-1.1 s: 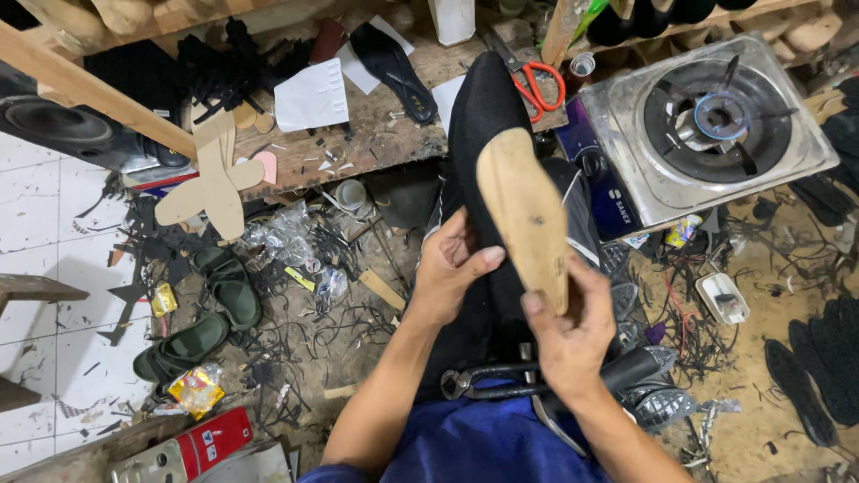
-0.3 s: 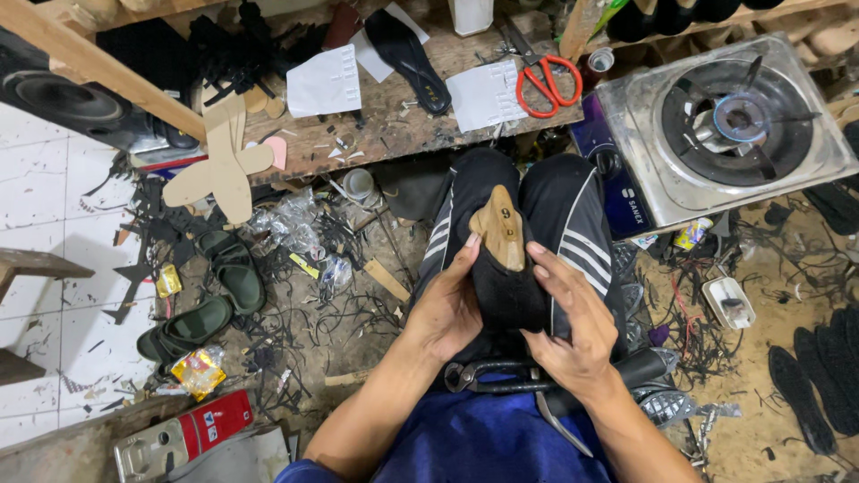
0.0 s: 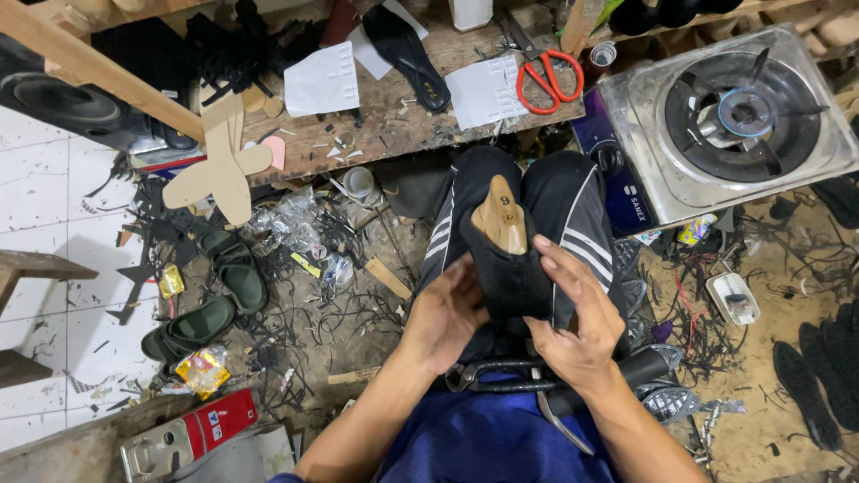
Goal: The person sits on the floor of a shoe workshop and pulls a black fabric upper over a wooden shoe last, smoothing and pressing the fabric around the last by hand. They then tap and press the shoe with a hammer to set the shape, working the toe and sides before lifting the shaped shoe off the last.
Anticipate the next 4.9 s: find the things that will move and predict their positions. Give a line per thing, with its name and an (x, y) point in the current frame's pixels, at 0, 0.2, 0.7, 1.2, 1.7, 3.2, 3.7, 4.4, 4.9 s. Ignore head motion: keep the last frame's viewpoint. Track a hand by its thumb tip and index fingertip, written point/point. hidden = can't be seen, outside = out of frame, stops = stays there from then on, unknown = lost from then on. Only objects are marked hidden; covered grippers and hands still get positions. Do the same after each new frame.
wooden shoe last with black fabric upper: (505, 250) (508, 251) (511, 242) (503, 238) (519, 200) (529, 216) (536, 221) (539, 216) (542, 203)
dark metal cobbler's pincers: (494, 376) (494, 376) (494, 376) (494, 376) (488, 378) (513, 276) (506, 274) (550, 251) (571, 238)
left hand: (463, 270)/(483, 244) (486, 294)/(453, 215) (511, 292)/(475, 159) (475, 236)/(475, 221) (441, 194)/(455, 176) (475, 261)/(491, 218) (495, 249)/(494, 210) (513, 249)/(525, 195) (541, 223)/(549, 174)
right hand: (531, 306)/(546, 262) (534, 302)/(550, 262) (535, 285)/(563, 216) (570, 268)/(545, 209) (489, 352)/(497, 334) (501, 302)/(515, 294) (509, 301)/(520, 289) (571, 296)/(571, 279) (590, 277)/(594, 257)

